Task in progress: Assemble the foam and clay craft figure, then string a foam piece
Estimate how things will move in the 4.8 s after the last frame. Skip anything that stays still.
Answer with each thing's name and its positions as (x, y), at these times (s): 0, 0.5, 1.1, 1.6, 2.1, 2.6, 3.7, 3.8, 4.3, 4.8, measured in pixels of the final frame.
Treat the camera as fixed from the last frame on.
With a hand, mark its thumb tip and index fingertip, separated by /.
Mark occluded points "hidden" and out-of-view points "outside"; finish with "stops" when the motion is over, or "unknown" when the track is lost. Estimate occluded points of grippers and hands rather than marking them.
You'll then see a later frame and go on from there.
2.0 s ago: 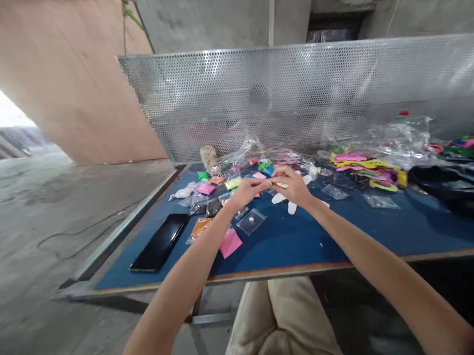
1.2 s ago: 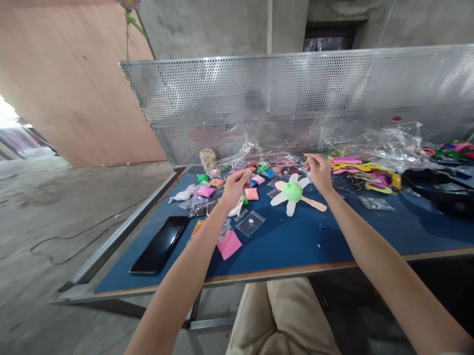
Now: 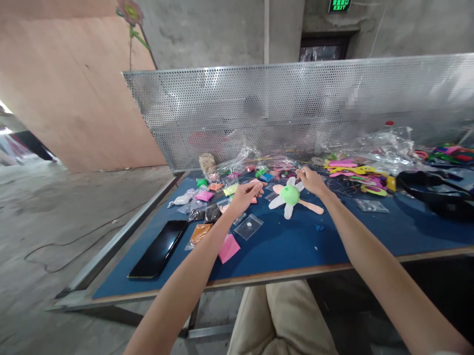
green clay figure with white wings and peach head: (290, 195) (290, 195) (292, 198) (286, 195) (292, 188) (289, 203) (284, 204) stops
left hand: (262, 186)/(266, 185) (260, 185)/(264, 192) (259, 183)/(262, 190) (263, 190)/(264, 185) (259, 185)/(261, 184) (261, 191)/(262, 186) (277, 219)/(279, 218) (277, 219)/(279, 218) stops
right hand: (298, 171)/(299, 178) (295, 177)/(303, 178) (297, 179)/(306, 180) (291, 178)/(298, 179) (295, 170)/(301, 170) (269, 203)/(271, 196) (288, 186)/(285, 190) (286, 192)/(291, 194) (287, 221)/(288, 204) (303, 215)/(310, 204)

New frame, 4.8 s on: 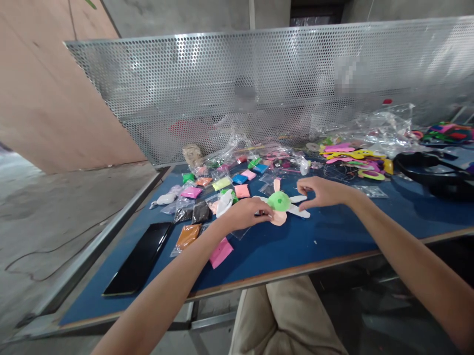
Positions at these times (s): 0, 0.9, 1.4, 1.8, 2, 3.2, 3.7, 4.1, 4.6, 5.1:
left hand: (272, 218)/(274, 218) (270, 213)/(272, 214) (261, 201)/(266, 199) (263, 205)/(259, 202) (259, 199)/(256, 196) (282, 217)/(282, 215) (279, 216)/(281, 215) (276, 214)/(277, 212) (277, 229)/(279, 214) (276, 218)/(281, 214)
right hand: (301, 210)/(308, 197) (307, 221)/(303, 215) (321, 171)/(315, 164) (289, 221)/(287, 200) (289, 217)/(286, 200) (297, 192)/(293, 194) (293, 179)/(293, 181) (301, 170)/(300, 174) (299, 172)/(300, 177) (295, 176)/(297, 180)

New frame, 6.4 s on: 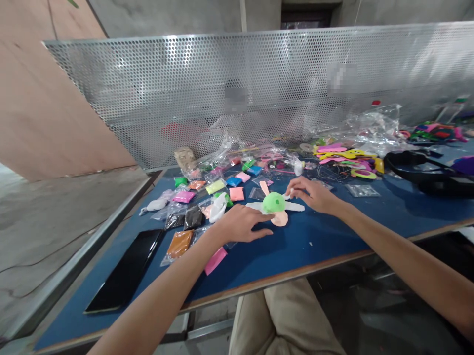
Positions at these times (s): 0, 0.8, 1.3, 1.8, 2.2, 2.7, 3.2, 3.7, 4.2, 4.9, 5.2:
left hand: (271, 232)/(273, 218) (266, 219)/(269, 218) (263, 215)/(264, 216) (263, 215)/(264, 216) (263, 215)/(264, 217) (263, 216)/(265, 217) (264, 216)/(266, 218) (263, 216)/(265, 218) (261, 213)/(262, 215) (218, 188)/(211, 194) (213, 202)/(205, 200)
right hand: (293, 192)/(288, 190) (292, 215)/(282, 212) (291, 215)/(283, 212) (291, 215)/(281, 212) (289, 217)/(284, 215) (290, 217)/(282, 215) (289, 220)/(281, 218) (291, 220)/(281, 219) (292, 221)/(281, 217) (271, 203)/(263, 201) (237, 191)/(234, 191)

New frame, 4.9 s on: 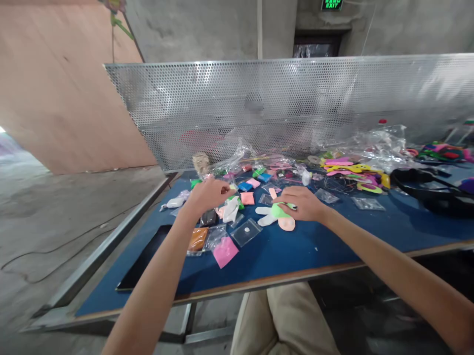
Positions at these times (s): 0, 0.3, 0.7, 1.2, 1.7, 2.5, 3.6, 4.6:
packet of black clay: (209, 218) (209, 218) (208, 219) (216, 189) (248, 201) (248, 206) (250, 206) (249, 201)
left hand: (236, 190)/(228, 196) (229, 202)/(222, 200) (217, 222)/(204, 222) (220, 199)/(212, 191) (251, 209)/(248, 197) (256, 210)/(257, 208) (254, 214)/(253, 215) (249, 205)/(248, 202)
right hand: (282, 207)/(274, 205) (252, 194)/(248, 194) (228, 210)/(223, 200) (259, 197)/(252, 195) (259, 196)/(254, 191) (261, 205)/(249, 197) (257, 214)/(250, 203) (254, 211)/(248, 195)

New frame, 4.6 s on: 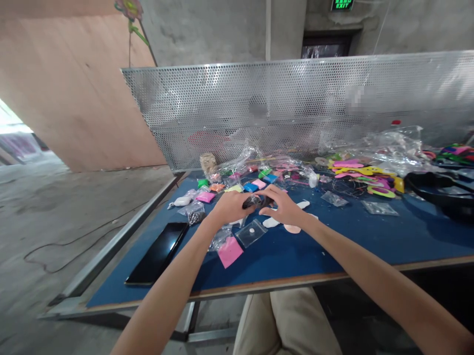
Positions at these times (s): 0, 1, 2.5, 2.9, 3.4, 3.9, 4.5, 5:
packet of black clay: (255, 201) (221, 199) hidden hidden hidden hidden (218, 205) (218, 205)
small piece of black clay: hidden (281, 185) (264, 191) stops
left hand: (254, 205)/(254, 202) (223, 205)/(217, 203) (262, 199)/(261, 194) (258, 195)/(266, 188) (261, 199)/(267, 191) (266, 200)/(269, 187) (261, 196)/(264, 187) (263, 198)/(263, 187)
right hand: (259, 211)/(254, 195) (284, 181)/(275, 169) (270, 192)/(264, 188) (268, 198)/(259, 191) (266, 198)/(261, 192) (268, 195)/(262, 192) (269, 193)/(263, 190) (269, 197)/(264, 184)

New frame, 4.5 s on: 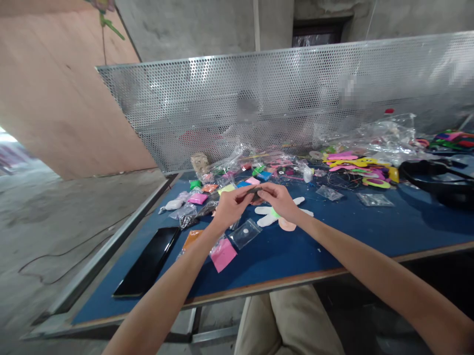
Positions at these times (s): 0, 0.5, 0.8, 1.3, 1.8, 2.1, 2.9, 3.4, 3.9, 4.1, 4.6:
right hand: (259, 192)/(253, 190) (260, 197)/(255, 183) (258, 201)/(251, 189) (274, 178)/(269, 179) (261, 192)/(259, 181) (260, 194)/(253, 187) (262, 191)/(259, 188) (261, 193)/(260, 190) (261, 197)/(251, 185) (259, 199)/(248, 186) (253, 205)/(245, 185)

